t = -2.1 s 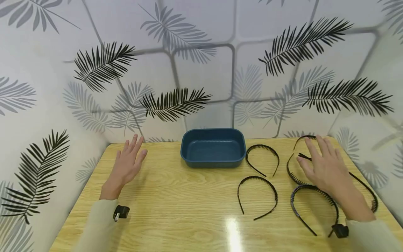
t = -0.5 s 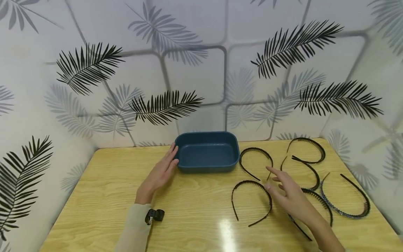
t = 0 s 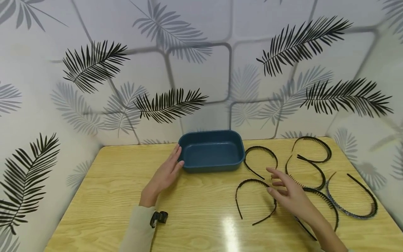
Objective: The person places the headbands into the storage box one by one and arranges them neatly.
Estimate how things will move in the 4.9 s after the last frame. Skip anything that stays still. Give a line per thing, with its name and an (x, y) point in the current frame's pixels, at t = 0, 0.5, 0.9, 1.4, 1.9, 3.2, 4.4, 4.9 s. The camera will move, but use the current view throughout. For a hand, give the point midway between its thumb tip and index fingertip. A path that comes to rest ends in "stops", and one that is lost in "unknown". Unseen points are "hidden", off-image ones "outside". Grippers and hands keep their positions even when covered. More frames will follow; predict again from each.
black toothed headband: (256, 200) (256, 200) (256, 200) (256, 200) (256, 200) (256, 200) (235, 178) (225, 168)
right hand: (263, 173) (261, 181) (262, 188) (262, 190) (262, 187) (260, 185) (249, 171) (240, 162)

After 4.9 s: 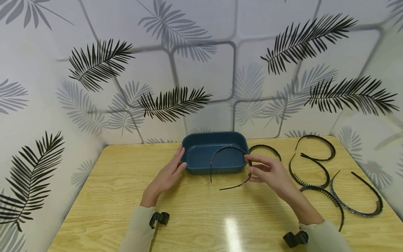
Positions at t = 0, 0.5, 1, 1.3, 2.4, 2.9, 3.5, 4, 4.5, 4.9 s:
black toothed headband: (230, 166) (222, 157) (216, 148) (212, 146) (206, 147) (205, 150) (204, 154) stops
right hand: (244, 160) (237, 152) (230, 143) (227, 140) (219, 142) (217, 144) stops

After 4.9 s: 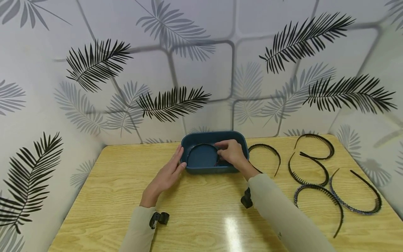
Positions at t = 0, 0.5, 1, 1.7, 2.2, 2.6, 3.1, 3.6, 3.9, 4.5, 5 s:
right hand: (216, 146) (218, 143) (224, 144) (237, 147) (249, 145) (263, 142) (270, 142) (269, 147) (268, 149) (268, 152) (267, 153)

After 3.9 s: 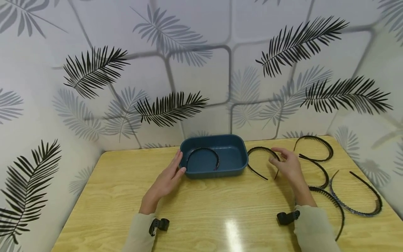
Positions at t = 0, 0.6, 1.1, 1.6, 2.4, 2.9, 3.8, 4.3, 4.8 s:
black toothed headband: (263, 162) (263, 162) (261, 162) (260, 160) (260, 155) (263, 151) (263, 141) (252, 143) (241, 145)
right hand: (266, 151) (266, 154) (266, 155) (268, 155) (270, 152) (274, 149) (274, 142) (264, 142) (255, 143)

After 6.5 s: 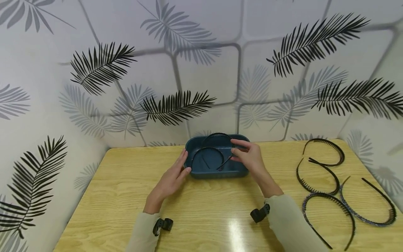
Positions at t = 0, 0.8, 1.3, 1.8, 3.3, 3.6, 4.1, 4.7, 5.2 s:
black toothed headband: (218, 150) (210, 152) (208, 155) (207, 157) stops
right hand: (231, 143) (224, 144) (221, 147) (220, 149) (220, 150) (221, 150) (223, 147) (227, 149) (233, 158)

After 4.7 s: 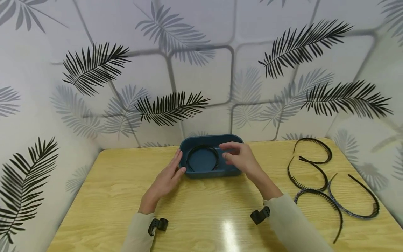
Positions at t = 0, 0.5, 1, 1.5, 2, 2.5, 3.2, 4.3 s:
right hand: (221, 149) (227, 157) (232, 164) (242, 167) (253, 171) (270, 176) (289, 181) (329, 197)

